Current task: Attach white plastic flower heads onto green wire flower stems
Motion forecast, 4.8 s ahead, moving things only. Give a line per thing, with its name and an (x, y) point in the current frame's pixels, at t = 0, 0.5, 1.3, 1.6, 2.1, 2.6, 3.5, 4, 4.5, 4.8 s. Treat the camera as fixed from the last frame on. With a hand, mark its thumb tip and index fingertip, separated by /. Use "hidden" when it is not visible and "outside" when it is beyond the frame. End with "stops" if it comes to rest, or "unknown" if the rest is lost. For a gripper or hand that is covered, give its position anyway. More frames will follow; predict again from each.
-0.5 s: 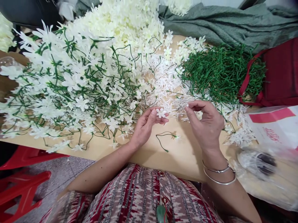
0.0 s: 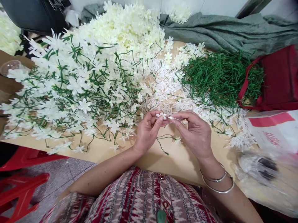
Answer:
small white flower head: (162, 116) (167, 118) (178, 117) (182, 118) (194, 111) (179, 121) (174, 122) stops
thin white plastic stamen: (170, 117) (171, 119) (183, 117) (187, 117) (199, 112) (182, 120) (177, 121) hidden hidden hidden
green wire stem with a white blossom: (163, 141) (163, 141) (163, 141) (170, 140) (175, 147) (168, 136) (167, 137) (166, 136) (165, 135) (166, 138)
left hand: (165, 117)/(161, 114) (166, 123)/(169, 118) (172, 143)/(175, 140) (167, 155)/(167, 153) (172, 133)/(173, 136) (170, 125)/(168, 126) stops
right hand: (172, 120)/(171, 118) (168, 119)/(173, 116) (179, 117)/(184, 120) (180, 118)/(186, 116) (191, 114)/(196, 114) (178, 121)/(180, 121) (175, 123)/(176, 124) (170, 123)/(172, 125) (167, 123)/(171, 126) (172, 122)/(171, 119)

